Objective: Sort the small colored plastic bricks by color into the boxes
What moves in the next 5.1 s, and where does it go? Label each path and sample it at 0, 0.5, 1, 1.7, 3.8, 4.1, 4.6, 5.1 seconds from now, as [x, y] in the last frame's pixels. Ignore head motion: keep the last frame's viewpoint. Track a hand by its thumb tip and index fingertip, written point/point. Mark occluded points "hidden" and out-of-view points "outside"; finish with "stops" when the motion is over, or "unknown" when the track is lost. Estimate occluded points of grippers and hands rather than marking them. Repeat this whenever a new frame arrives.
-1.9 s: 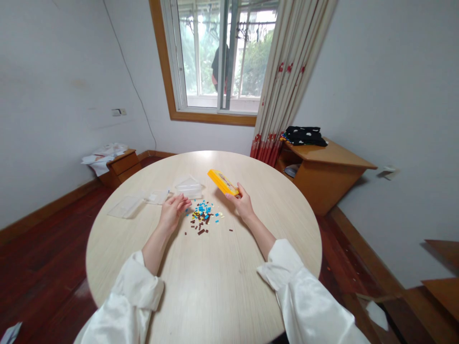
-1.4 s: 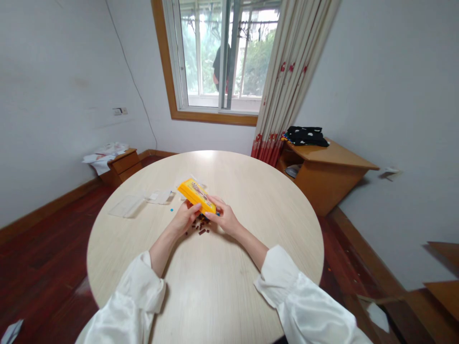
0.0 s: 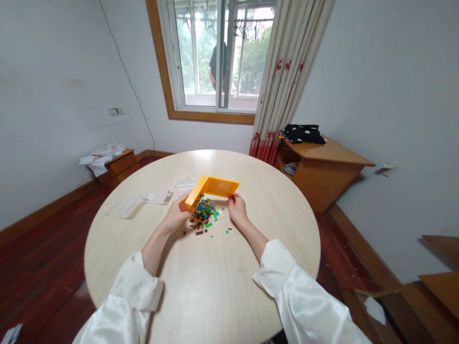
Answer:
yellow hinged plastic box: [209, 189] [214, 196] [205, 187] [200, 181] [251, 185] stops
left hand: [194, 214]/[197, 194] [190, 207]/[193, 200] [187, 197]/[186, 189] [180, 194]/[179, 187] [173, 195]/[174, 195] [173, 195]/[174, 195] [172, 196]/[173, 195] [187, 201]/[184, 187]
right hand: [230, 197]/[225, 197] [235, 196]/[231, 198] [231, 191]/[233, 184] [218, 199]/[220, 183] [252, 189]/[254, 183] [253, 190]/[255, 186] [252, 191]/[254, 187] [238, 192]/[235, 185]

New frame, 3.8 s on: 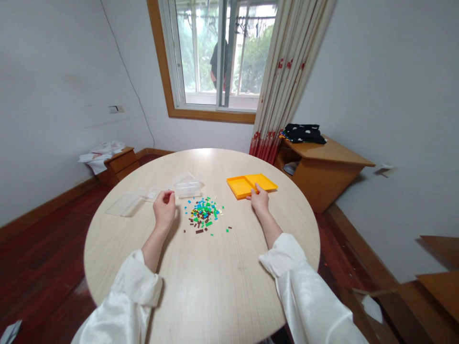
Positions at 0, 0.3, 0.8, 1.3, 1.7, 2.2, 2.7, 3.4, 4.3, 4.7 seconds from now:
clear hinged plastic box: [189, 191] [189, 191] [189, 191] [189, 191] [191, 191] [188, 192] [201, 190] [206, 194] [209, 190] [217, 189]
clear hinged plastic box: [187, 183] [187, 183] [187, 183] [187, 183] [190, 184] [184, 189] [198, 184] [203, 190] [199, 184] [186, 195]
left hand: [173, 194]/[174, 194] [173, 194]/[174, 194] [173, 194]/[173, 194] [187, 199]/[185, 185] [187, 192]/[183, 183] [190, 198]/[188, 192] [191, 202]/[195, 196] [194, 204]/[198, 198] [199, 199]/[196, 195] [182, 191]/[182, 193]
right hand: [252, 188]/[254, 182] [253, 189]/[255, 185] [253, 190]/[254, 187] [239, 191]/[236, 184] [217, 200]/[213, 193] [216, 200]/[212, 193] [211, 201]/[209, 188] [214, 199]/[214, 193] [217, 196]/[218, 200] [223, 193]/[221, 195]

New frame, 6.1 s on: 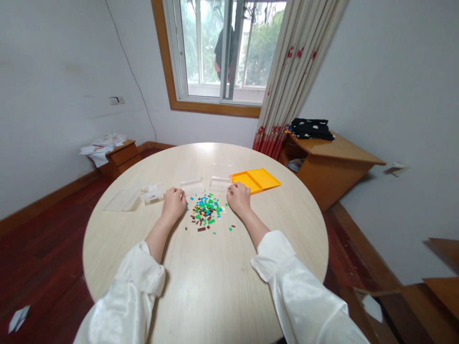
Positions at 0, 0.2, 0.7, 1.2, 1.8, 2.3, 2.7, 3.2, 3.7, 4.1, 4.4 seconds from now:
small clear box with white label: [153, 195] [153, 195] [153, 189] [162, 186] [163, 191] [163, 191] [165, 191] [173, 189] [178, 188] stops
long clear plastic box: [123, 200] [123, 200] [123, 200] [123, 200] [117, 195] [124, 197] [130, 199] [149, 195] [154, 193] stops
left hand: [183, 196]/[185, 195] [182, 194]/[185, 188] [162, 197]/[163, 194] [165, 192]/[168, 188] [134, 196]/[129, 192] unknown
right hand: [231, 192]/[228, 190] [232, 193]/[228, 187] [233, 194]/[228, 185] [232, 194]/[228, 186] [232, 194]/[228, 186] [229, 192]/[226, 189] [227, 193]/[227, 190] [230, 192]/[229, 191] [230, 192]/[230, 191] [222, 196]/[214, 191] [219, 200]/[211, 195]

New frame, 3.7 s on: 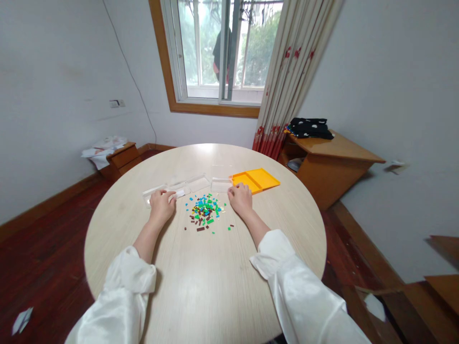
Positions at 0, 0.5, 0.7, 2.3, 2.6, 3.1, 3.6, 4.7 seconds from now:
pile of small colored bricks: [205, 210] [205, 210] [204, 210] [212, 221] [213, 219] [206, 215] [203, 208] [212, 218]
left hand: [172, 197]/[173, 194] [177, 206]/[177, 207] [186, 207]/[191, 206] unknown
right hand: [229, 192]/[229, 191] [221, 196]/[213, 191] [218, 201]/[210, 195] [222, 213]/[209, 208] [217, 226]/[220, 209] [201, 223]/[202, 206] [202, 207]/[200, 204] [215, 196]/[210, 193]

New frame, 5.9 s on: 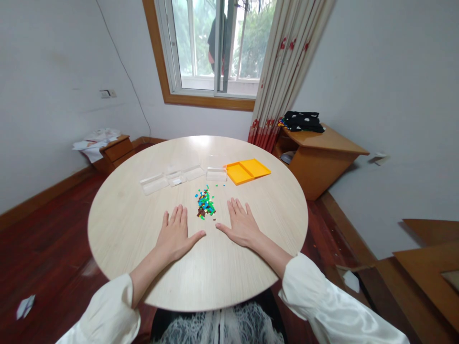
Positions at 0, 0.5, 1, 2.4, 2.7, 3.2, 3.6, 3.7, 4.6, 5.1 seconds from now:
left hand: [203, 231]/[186, 209] [196, 191]/[194, 189] [197, 180]/[196, 175] [193, 185]/[191, 181] [193, 185]/[191, 181] [193, 185]/[191, 181] [193, 185]/[192, 181] [193, 185]/[192, 181] [191, 183]/[192, 179] [210, 194]/[213, 188]

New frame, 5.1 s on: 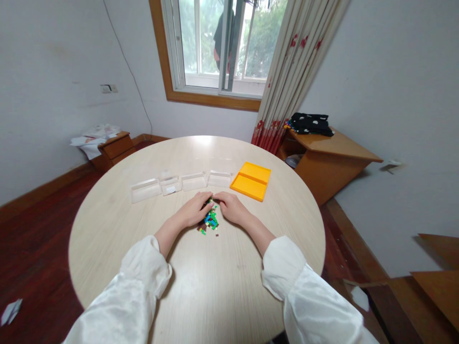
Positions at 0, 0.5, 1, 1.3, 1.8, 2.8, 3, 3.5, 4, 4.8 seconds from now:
left hand: [213, 204]/[216, 196] [207, 197]/[211, 199] [197, 195]/[197, 196] [197, 196]/[197, 197] [198, 197]/[198, 197] stops
right hand: [222, 202]/[209, 199] [220, 205]/[206, 204] [205, 222]/[199, 203] [204, 230]/[198, 212] [206, 215]/[200, 213] [219, 203]/[209, 202] [217, 206]/[205, 208] [213, 208]/[208, 209] [214, 199]/[216, 203] [227, 176]/[226, 178]

